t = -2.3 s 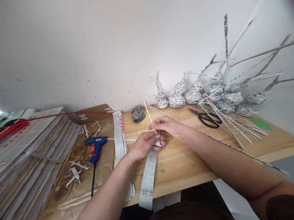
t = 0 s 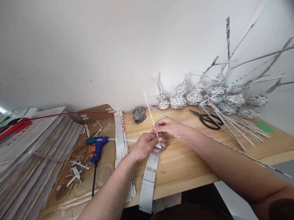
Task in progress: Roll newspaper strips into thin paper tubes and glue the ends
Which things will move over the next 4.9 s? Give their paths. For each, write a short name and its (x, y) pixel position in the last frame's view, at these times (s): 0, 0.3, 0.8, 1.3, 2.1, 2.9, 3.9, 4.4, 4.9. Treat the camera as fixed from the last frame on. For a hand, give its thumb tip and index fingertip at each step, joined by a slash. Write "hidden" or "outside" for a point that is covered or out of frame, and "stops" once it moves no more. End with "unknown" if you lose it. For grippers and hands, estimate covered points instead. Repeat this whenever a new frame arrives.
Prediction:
newspaper strip rolled into a tube: (156, 153) (156, 152) (156, 151) (156, 150) (157, 149) (158, 146) (156, 142) (155, 143) (158, 146)
left hand: (164, 138)/(167, 142) (164, 138)/(167, 143) (163, 137)/(166, 142) (163, 137)/(164, 143) (164, 138)/(166, 142) (163, 136)/(167, 139) (159, 134)/(164, 138) (159, 133)/(162, 135) (165, 140)/(165, 142)
right hand: (153, 130)/(154, 132) (154, 128)/(156, 129) (153, 129)/(154, 131) (153, 127)/(155, 132) (153, 129)/(154, 131) (156, 117)/(153, 125) (134, 118)/(135, 111) (151, 124)/(146, 127) (152, 129)/(150, 133)

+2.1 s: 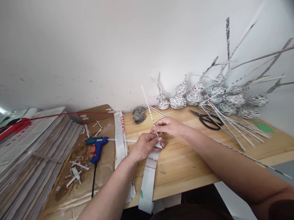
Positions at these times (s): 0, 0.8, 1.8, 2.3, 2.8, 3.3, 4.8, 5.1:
newspaper strip rolled into a tube: (157, 149) (157, 146) (155, 142) (155, 144) (158, 146) (159, 145) (160, 148) (161, 148)
left hand: (164, 138)/(166, 143) (163, 137)/(167, 140) (159, 135)/(164, 138) (159, 134)/(162, 136) (165, 140)/(165, 142) (164, 140)/(166, 144) (167, 141)/(169, 146) (167, 142)/(168, 147)
right hand: (153, 129)/(153, 132) (155, 117)/(153, 125) (134, 118)/(134, 112) (151, 125)/(146, 127) (152, 129)/(149, 133) (153, 129)/(152, 131) (156, 127)/(158, 129) (156, 127)/(158, 128)

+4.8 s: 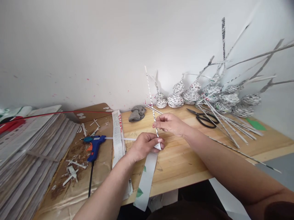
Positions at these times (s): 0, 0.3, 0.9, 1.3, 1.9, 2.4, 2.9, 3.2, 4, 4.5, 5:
newspaper strip rolled into a tube: (158, 145) (158, 145) (158, 145) (158, 146) (158, 144) (158, 137) (158, 135) (159, 134) (159, 130) (158, 126) (158, 117)

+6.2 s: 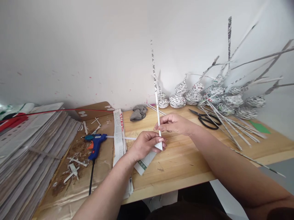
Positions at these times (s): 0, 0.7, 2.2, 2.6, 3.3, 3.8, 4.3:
newspaper strip rolled into a tube: (157, 107) (153, 102) (152, 83) (168, 59) (188, 132) (193, 160) (194, 173)
left hand: (164, 139)/(166, 142) (163, 138)/(166, 141) (147, 106)/(144, 115) (134, 104)/(133, 103) (132, 134)/(136, 132) (130, 139)/(131, 138) (121, 152)/(123, 150)
right hand: (157, 129)/(159, 130) (158, 135)/(156, 131) (156, 127)/(155, 126) (155, 124)/(155, 123) (141, 139)/(138, 135) (144, 149)/(142, 145) (133, 187)/(130, 190)

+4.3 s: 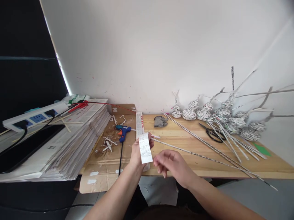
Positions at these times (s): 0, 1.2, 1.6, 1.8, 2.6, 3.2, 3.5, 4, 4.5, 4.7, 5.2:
newspaper strip rolled into a tube: (198, 155) (162, 163) (163, 163) (164, 165) (175, 175) (167, 164) (169, 167) stops
left hand: (150, 135)/(150, 135) (143, 143)/(143, 144) (142, 143)/(142, 143) (142, 143)/(143, 143) (140, 142)/(142, 141) (140, 142)/(142, 141) (139, 142)/(141, 140) (139, 142)/(141, 140) (140, 143)/(141, 142) stops
right hand: (159, 154)/(154, 158) (163, 163)/(163, 173) (165, 163)/(165, 173) (166, 164)/(166, 175) (170, 165)/(165, 179) (170, 169)/(169, 175) (171, 170)/(171, 178) (172, 171)/(173, 179) (174, 170)/(174, 179) (175, 171)/(175, 181) (176, 170)/(178, 180)

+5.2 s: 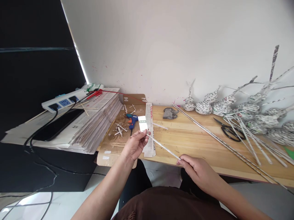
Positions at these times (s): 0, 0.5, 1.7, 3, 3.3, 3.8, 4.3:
newspaper strip rolled into a tube: (176, 157) (176, 159) (175, 160) (171, 157) (169, 151) (166, 149) (178, 166)
right hand: (181, 161)/(183, 170) (181, 161)/(180, 171) (179, 163)/(178, 172) (174, 157)/(174, 167) (170, 155)/(170, 160) (168, 152)/(168, 162) (164, 148)/(163, 161)

